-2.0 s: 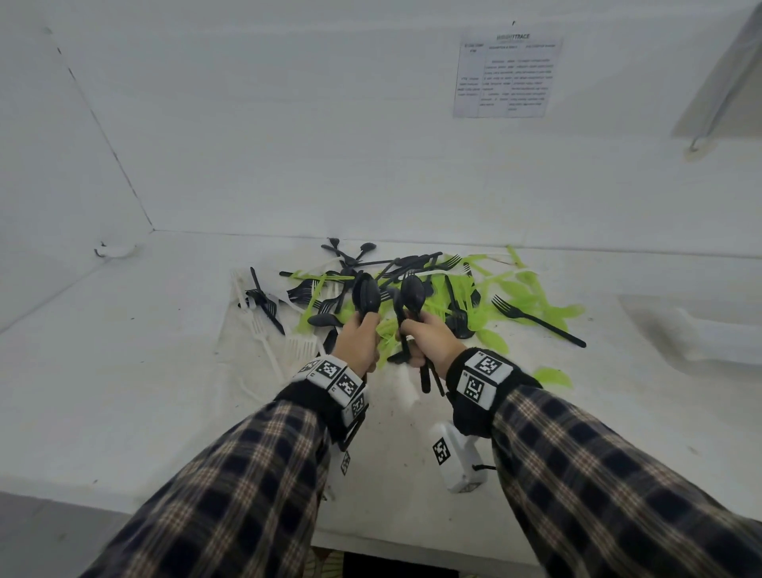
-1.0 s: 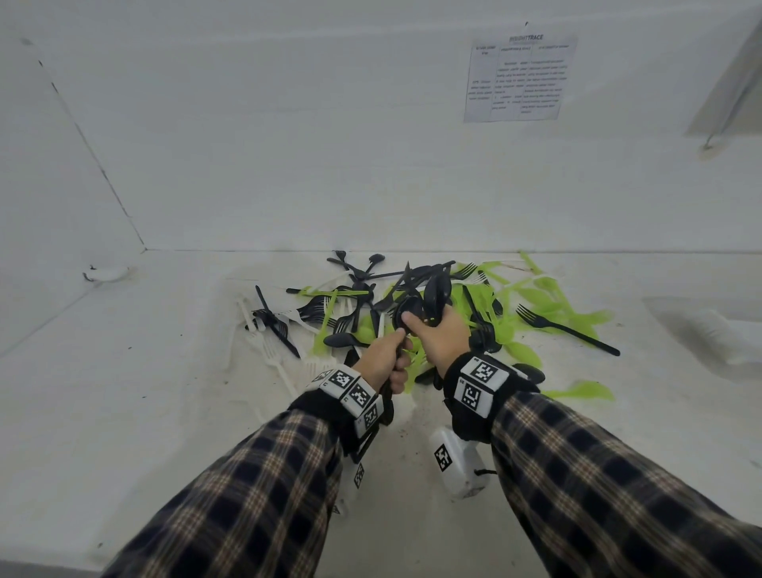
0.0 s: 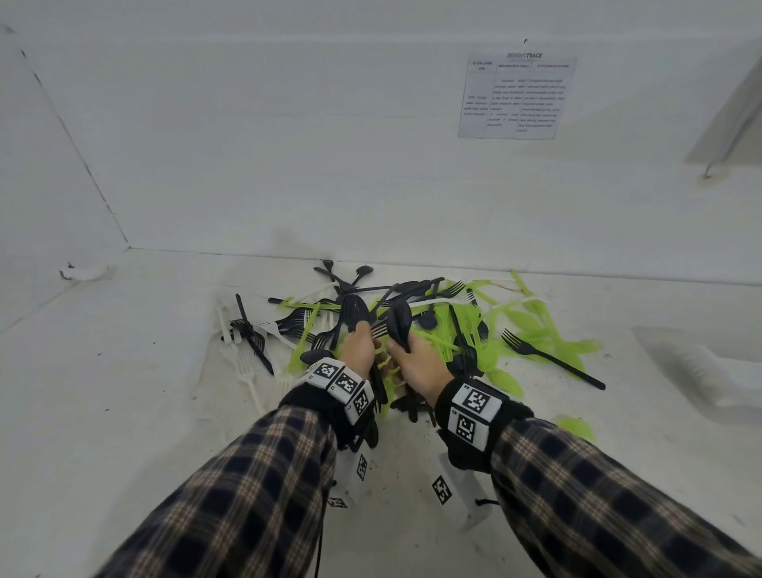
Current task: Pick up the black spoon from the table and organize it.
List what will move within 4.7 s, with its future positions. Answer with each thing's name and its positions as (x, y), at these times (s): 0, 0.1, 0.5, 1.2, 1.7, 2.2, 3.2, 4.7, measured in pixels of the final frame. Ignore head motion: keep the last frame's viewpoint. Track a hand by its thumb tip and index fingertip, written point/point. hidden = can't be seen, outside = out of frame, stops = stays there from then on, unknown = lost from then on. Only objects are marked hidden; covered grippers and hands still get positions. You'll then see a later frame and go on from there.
stack of black spoons: (362, 334) (363, 336) (379, 336) (392, 342) (373, 343) (380, 342) (342, 348) (431, 357)
left hand: (366, 329)/(379, 339) (368, 332)/(376, 339) (387, 336)/(403, 341) (393, 339)/(415, 344) (380, 340)/(388, 344) (380, 332)/(391, 334) (352, 344)/(355, 351) (447, 377)/(433, 371)
right hand: (387, 338)/(384, 334) (391, 336)/(392, 333) (390, 339)/(389, 342) (393, 338)/(399, 342) (405, 347)/(415, 362) (390, 339)/(396, 341) (435, 416)/(427, 405) (485, 362)/(499, 336)

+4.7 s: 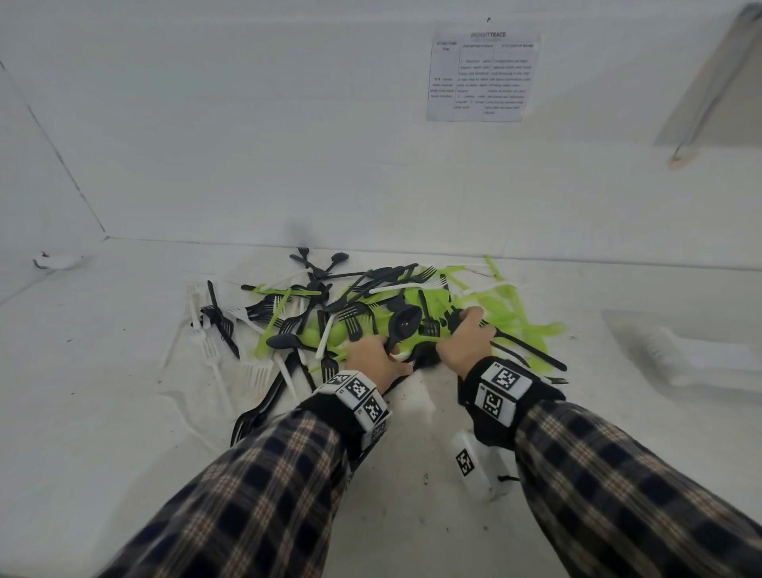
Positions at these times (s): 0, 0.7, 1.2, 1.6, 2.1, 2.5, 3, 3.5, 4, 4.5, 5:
stack of black spoons: (393, 340) (404, 361) (388, 356) (375, 353) (373, 334) (375, 329) (372, 318) (355, 318) (328, 317) (270, 330) (225, 347)
black spoon: hidden hidden hidden (429, 320) (435, 327) (413, 319) (384, 312) hidden hidden hidden hidden
left hand: (408, 359)/(395, 353) (402, 381)/(389, 377) (393, 374)/(374, 367) (376, 367)/(362, 374) (388, 348)/(390, 353) (393, 336)/(396, 337) (366, 315)/(385, 316) (360, 307)/(377, 318) (329, 310)/(346, 310) (270, 315)/(290, 315) (234, 331)/(236, 336)
right hand: (446, 343)/(461, 318) (434, 354)/(435, 313) (441, 338)/(445, 288) (432, 337)/(433, 325) (437, 339)/(440, 323) (390, 314)/(392, 326) (374, 314)/(380, 313) (357, 306)/(359, 315) (337, 304)/(336, 299) (278, 315)/(272, 317) (300, 343)/(297, 334)

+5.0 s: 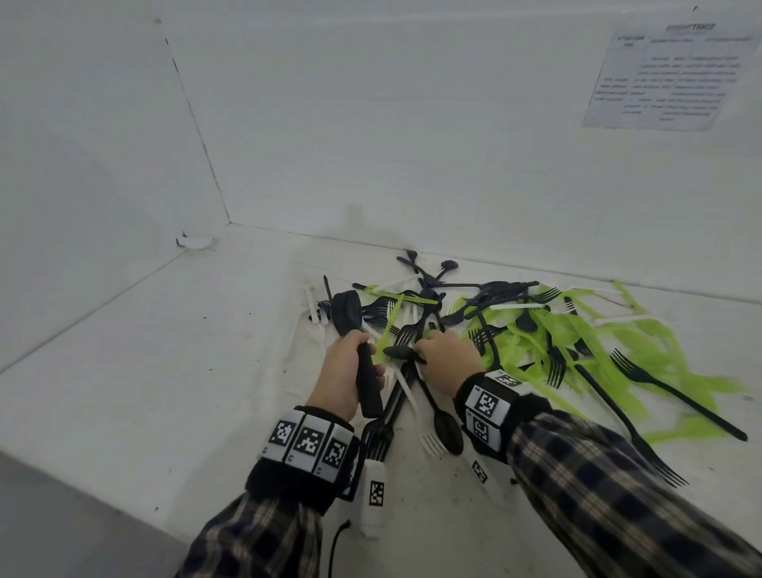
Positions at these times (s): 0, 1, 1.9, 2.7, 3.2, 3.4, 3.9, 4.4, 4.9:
stack of black spoons: (360, 352) (366, 344) (376, 344) (424, 334) (405, 320) (404, 316) (397, 307) stops
black spoon: (407, 354) (411, 359) (449, 321) (444, 298) hidden hidden hidden hidden hidden
black spoon: (437, 412) (437, 412) (440, 333) (442, 303) hidden hidden hidden hidden hidden
handful of black spoons: hidden hidden hidden hidden hidden hidden hidden (448, 329) (449, 284)
left hand: (368, 337)/(371, 343) (374, 331)/(375, 338) (385, 329)/(384, 332) (428, 313)/(441, 316) (406, 306)/(421, 304) (407, 302)/(414, 305) (401, 291)/(404, 299) stops
right hand: (422, 355)/(416, 344) (421, 373)/(418, 379) (432, 317)/(430, 320) (445, 309)/(430, 314) (416, 309)/(405, 305) (437, 292)/(425, 293) (451, 330)/(438, 328) (453, 319)/(444, 315) (449, 287)/(454, 293)

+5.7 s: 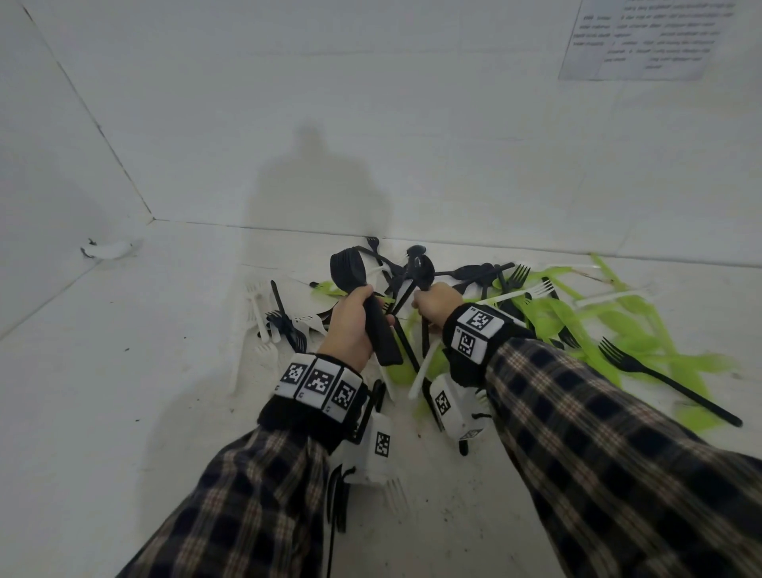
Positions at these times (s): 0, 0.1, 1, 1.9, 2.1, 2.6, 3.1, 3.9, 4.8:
stack of black spoons: (369, 306) (369, 306) (369, 288) (371, 287) (370, 286) (371, 285) (377, 287) (403, 287) (406, 288)
handful of black spoons: (424, 286) (430, 280) (413, 255) (395, 276) (395, 280) (410, 271) (431, 249) (512, 252) (485, 255)
left hand: (373, 289)/(377, 298) (371, 288)/(377, 298) (370, 272)/(374, 279) (374, 270)/(378, 276) (372, 269)/(376, 276) (372, 267)/(376, 274) (381, 270)/(385, 276) (406, 268)/(409, 278) (409, 271)/(412, 278)
right hand: (415, 294)/(412, 309) (422, 281)/(416, 299) (411, 264)/(408, 262) (386, 292)/(403, 288) (397, 291)/(406, 297) (406, 295)/(415, 297) (425, 259)/(424, 269) (505, 268)/(508, 279) (474, 272)/(481, 278)

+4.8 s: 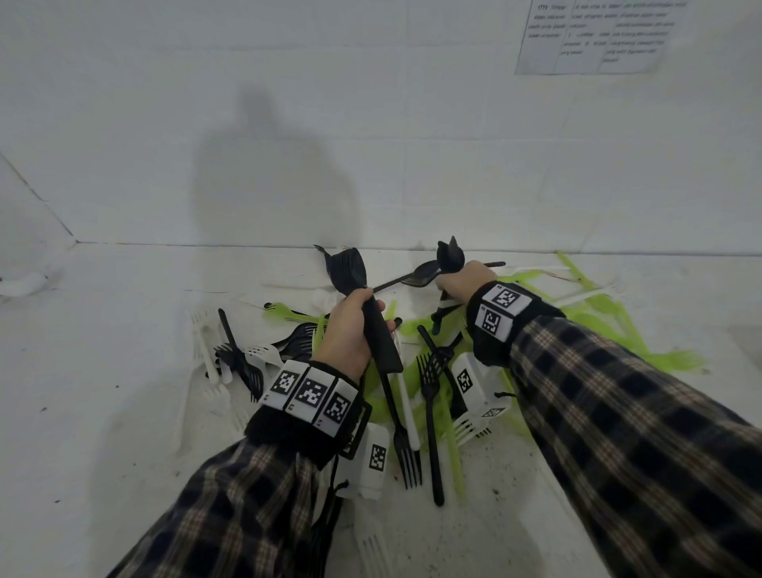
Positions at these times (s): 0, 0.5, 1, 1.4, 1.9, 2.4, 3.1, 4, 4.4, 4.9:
stack of black spoons: (369, 310) (367, 309) (366, 311) (372, 314) (374, 326) (387, 342) (430, 374) (455, 382) (452, 375) (449, 372)
handful of black spoons: (451, 265) (443, 257) (435, 262) (487, 251) (413, 280) (420, 318) (476, 354) (509, 366) (498, 365) (496, 363)
left hand: (371, 291)/(376, 299) (370, 288)/(375, 299) (370, 292)/(374, 301) (376, 295)/(380, 303) (378, 309)/(382, 317) (401, 327)/(420, 328) (432, 346)/(456, 361) (465, 355)/(490, 369) (464, 358)/(484, 349) (460, 355)/(474, 349)
right hand: (441, 283)/(449, 288) (437, 279)/(438, 279) (429, 278)/(434, 285) (486, 267)/(486, 271) (400, 289)/(401, 304) (395, 333)/(400, 342) (446, 362)/(466, 385) (486, 365)/(486, 373) (462, 359)/(457, 363) (470, 350)/(466, 353)

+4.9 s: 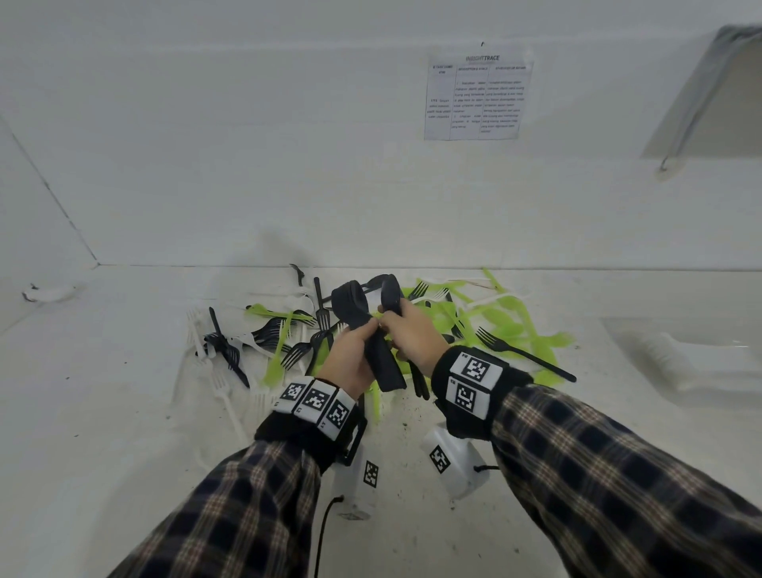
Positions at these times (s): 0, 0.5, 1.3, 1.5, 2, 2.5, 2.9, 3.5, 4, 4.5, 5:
stack of black spoons: (370, 335) (372, 332) (344, 326) (342, 325) (338, 319) (322, 318) (315, 309) (317, 305) (317, 306) (318, 308) (312, 315)
small black spoon: (371, 285) (371, 285) (371, 285) (371, 285) (371, 285) (371, 285) (371, 285) (374, 290) (375, 291) (341, 294) (339, 276)
left hand: (376, 322)/(389, 319) (377, 323)/(386, 320) (353, 329)/(359, 311) (350, 326)/(357, 312) (343, 315)/(351, 309) (336, 317)/(336, 312) (329, 307)/(330, 307) (330, 303)/(329, 305) (331, 304)/(330, 307) (333, 305)/(331, 308) (325, 306)/(326, 309)
right hand: (381, 315)/(378, 317) (377, 308)/(376, 307) (347, 307)/(342, 308) (349, 303)/(346, 303) (344, 299)/(339, 299) (336, 294)/(325, 299) (331, 303)/(332, 294) (342, 302)/(346, 298) (341, 304)/(347, 303) (342, 299)/(349, 284) (341, 279)/(340, 278)

